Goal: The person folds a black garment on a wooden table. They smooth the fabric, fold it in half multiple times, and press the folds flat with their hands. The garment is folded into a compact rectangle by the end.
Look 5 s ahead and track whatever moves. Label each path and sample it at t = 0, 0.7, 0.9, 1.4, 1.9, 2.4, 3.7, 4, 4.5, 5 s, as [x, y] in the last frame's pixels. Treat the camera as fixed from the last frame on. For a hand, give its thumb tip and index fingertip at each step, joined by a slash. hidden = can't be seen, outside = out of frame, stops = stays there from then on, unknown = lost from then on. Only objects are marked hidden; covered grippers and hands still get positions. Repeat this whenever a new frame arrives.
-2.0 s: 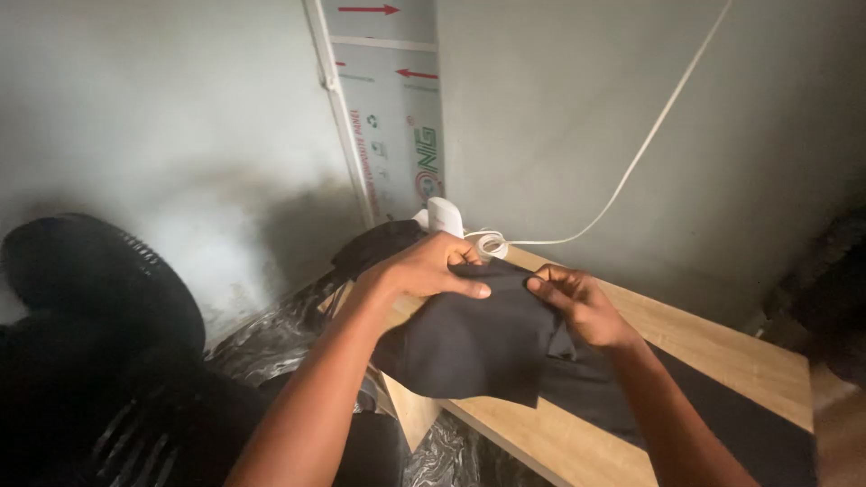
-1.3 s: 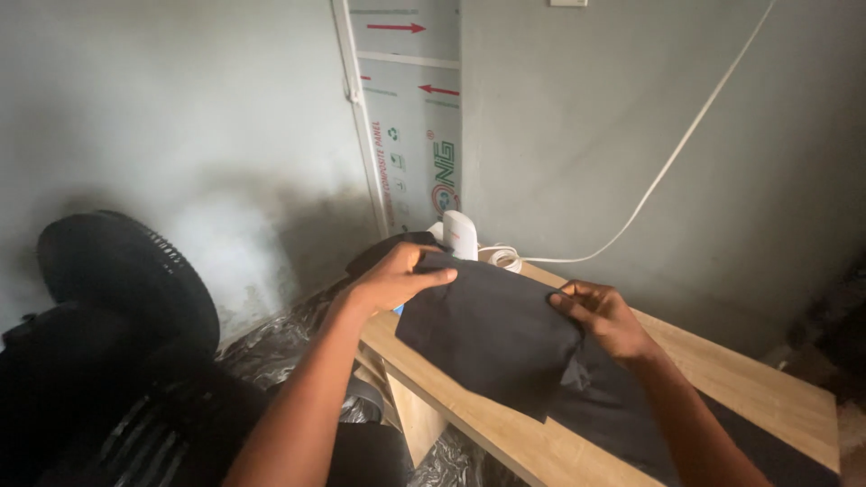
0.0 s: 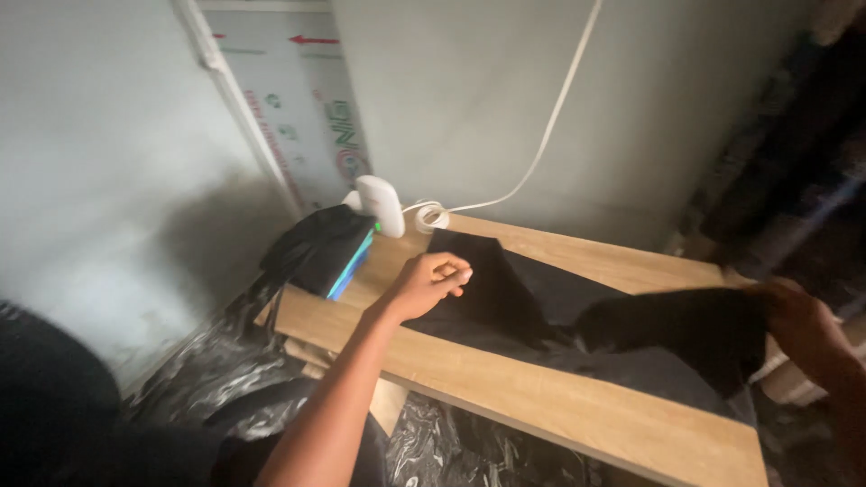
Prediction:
black trousers: [582, 325] [570, 317] [565, 322] [543, 310] [537, 310] [527, 305] [525, 302] [528, 299] [528, 291] [539, 302]
left hand: [466, 274]/[466, 270] [427, 300]/[422, 291] [422, 294]/[419, 283] [424, 305]/[428, 270] [420, 303]/[422, 286] [416, 296]/[415, 281] [412, 297]/[406, 286] [414, 299]/[410, 290] [410, 297]/[417, 289] [403, 319]/[415, 305]
right hand: [776, 315]/[754, 287] [590, 346]/[593, 330] [622, 320]/[621, 315] [571, 304]/[570, 286] [515, 293]/[502, 251] [519, 297]/[519, 280] [527, 313]/[527, 308] [521, 335]/[527, 321] [529, 327]/[515, 308] [566, 358]/[546, 337]

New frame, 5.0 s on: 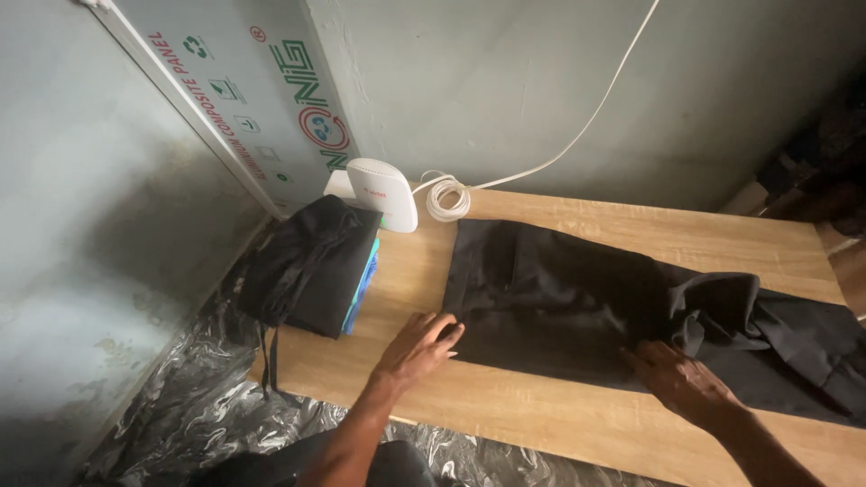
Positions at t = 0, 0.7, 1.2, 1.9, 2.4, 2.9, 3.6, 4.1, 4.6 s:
black trousers: [622, 314] [620, 313] [633, 322] [628, 325] [633, 324] [630, 323] [646, 324] [642, 312] [626, 315]
left hand: [450, 348]/[462, 329] [450, 353]/[456, 347] [447, 350]/[449, 345] [434, 343]/[436, 330] [435, 342]/[438, 331] [434, 343]/[437, 333] [435, 343]/[438, 332] [437, 340]/[442, 335] [439, 351]/[443, 338]
right hand: [651, 373]/[624, 349] [669, 371]/[650, 353] [683, 356]/[668, 341] [703, 330]/[713, 315] [761, 313]/[743, 294] [795, 306]/[785, 299] outside unknown

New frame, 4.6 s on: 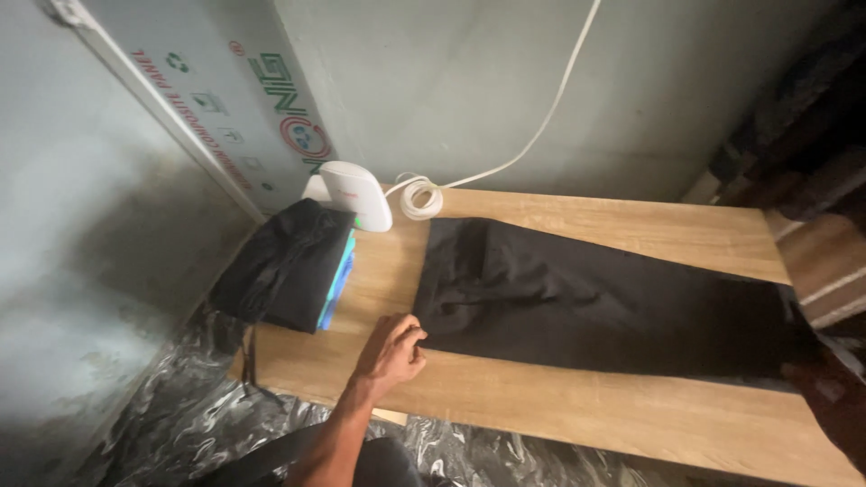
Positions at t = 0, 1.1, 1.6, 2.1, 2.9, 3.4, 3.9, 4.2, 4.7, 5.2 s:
black trousers: [595, 304] [631, 308] [693, 320] [738, 324] [691, 325] [663, 312] [668, 309] [669, 312] [660, 311] [641, 312]
left hand: [419, 350]/[422, 337] [643, 348]/[631, 339] [816, 396]/[809, 364] [834, 359]/[836, 352] [697, 393]/[690, 373] [761, 379]/[705, 349] [762, 390]/[701, 357] [762, 390]/[697, 356] [721, 364]/[679, 334] [673, 297]/[655, 278]

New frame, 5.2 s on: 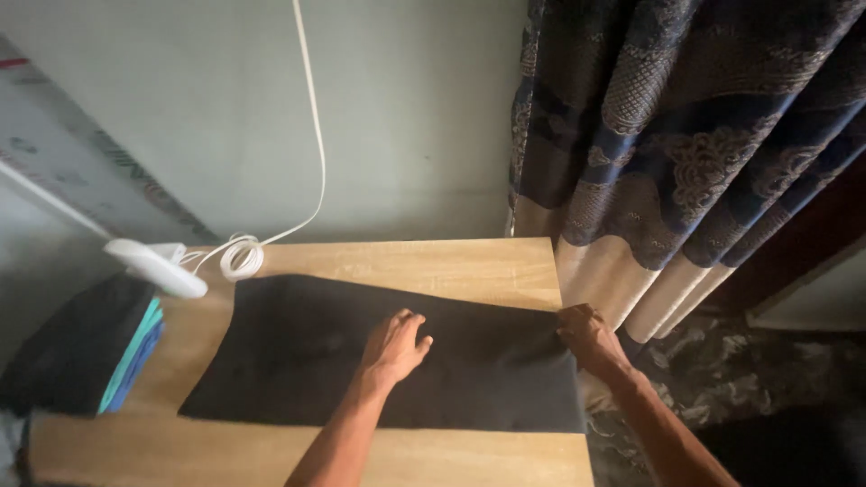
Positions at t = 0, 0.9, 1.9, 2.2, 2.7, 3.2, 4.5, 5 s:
left hand: [429, 338]/[420, 320] [377, 314]/[374, 292] [351, 289]/[343, 285] [368, 288]/[366, 278] [439, 334]/[439, 293] [439, 328]/[438, 288] [500, 365]/[487, 325] [445, 387]/[421, 340]
right hand: [563, 330]/[562, 312] [566, 320]/[572, 312] [578, 329]/[582, 326] [548, 326]/[552, 314] [525, 331]/[540, 296] [542, 326]/[579, 309] [512, 354]/[524, 321] [509, 373]/[520, 334]

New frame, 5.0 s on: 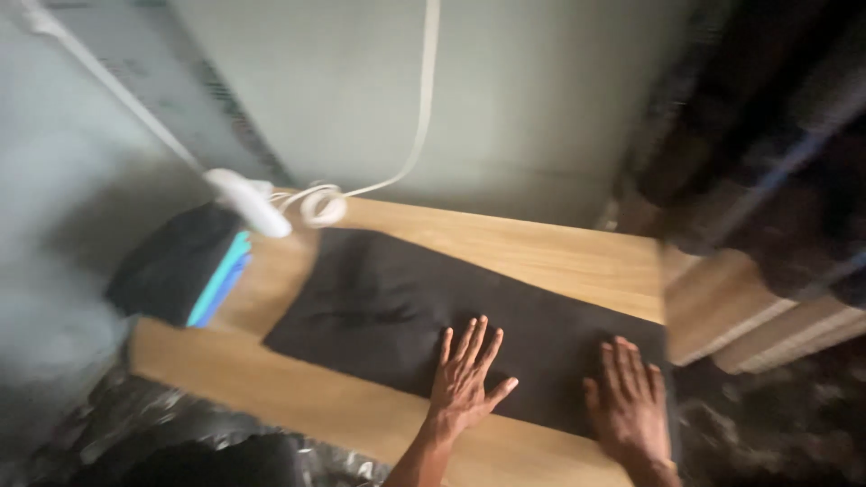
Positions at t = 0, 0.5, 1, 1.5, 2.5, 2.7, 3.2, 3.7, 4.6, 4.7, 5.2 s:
black trousers: [467, 331] [467, 331] [467, 331] [467, 331] [467, 331] [467, 331] [467, 331] [467, 331] [422, 312] [414, 312] [428, 312]
left hand: [515, 381]/[497, 328] [364, 339]/[340, 297] [331, 344]/[314, 299] [327, 339]/[312, 300] [361, 285]/[355, 260] [391, 263]/[383, 233] [396, 270]/[384, 234] [342, 245]/[337, 224] [340, 247]/[338, 235] stops
right hand: [588, 382]/[607, 343] [479, 364]/[492, 329] [394, 365]/[401, 321] [374, 355]/[388, 312] [416, 303]/[422, 271] [403, 290]/[406, 258] [379, 276]/[381, 239] [366, 282]/[377, 239] [382, 240]/[379, 229] [375, 239]/[372, 230] [379, 242]/[390, 245]

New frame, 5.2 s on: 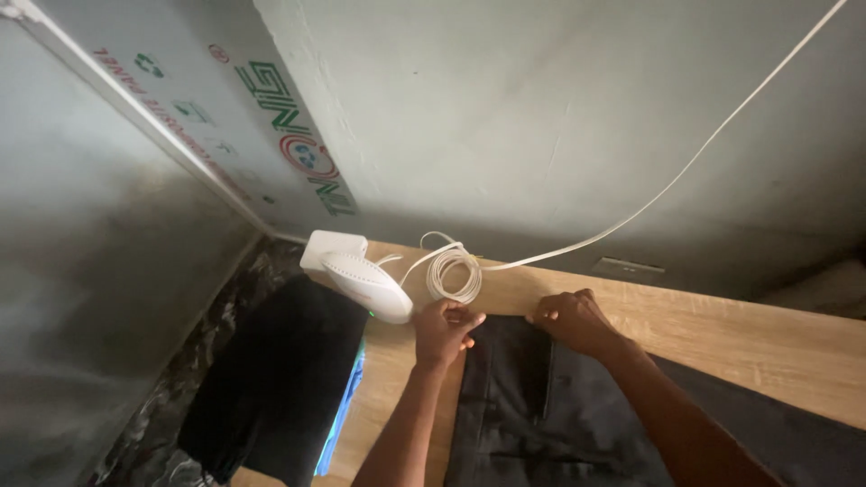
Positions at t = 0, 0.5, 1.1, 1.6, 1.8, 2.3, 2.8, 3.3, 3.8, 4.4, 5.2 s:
black trousers: [609, 419] [605, 419] [602, 421] [607, 426] [615, 429] [632, 427] [620, 429] [644, 441] stops
left hand: [482, 318]/[470, 310] [485, 325]/[482, 313] [482, 325]/[471, 317] [481, 323]/[468, 308] [516, 317]/[504, 298] [545, 321]/[542, 310] [536, 319]/[527, 310] [557, 352]/[551, 307] [576, 355]/[554, 309] [624, 381]/[611, 333] [594, 369]/[585, 322]
right hand: [530, 317]/[540, 317] [533, 322]/[544, 321] [541, 323]/[549, 315] [583, 330]/[590, 335] [593, 336]/[594, 339] [606, 335]/[605, 332] [619, 352]/[627, 350] [556, 396]/[551, 341] [637, 403]/[644, 346] [638, 433]/[637, 375] [585, 398]/[594, 348]

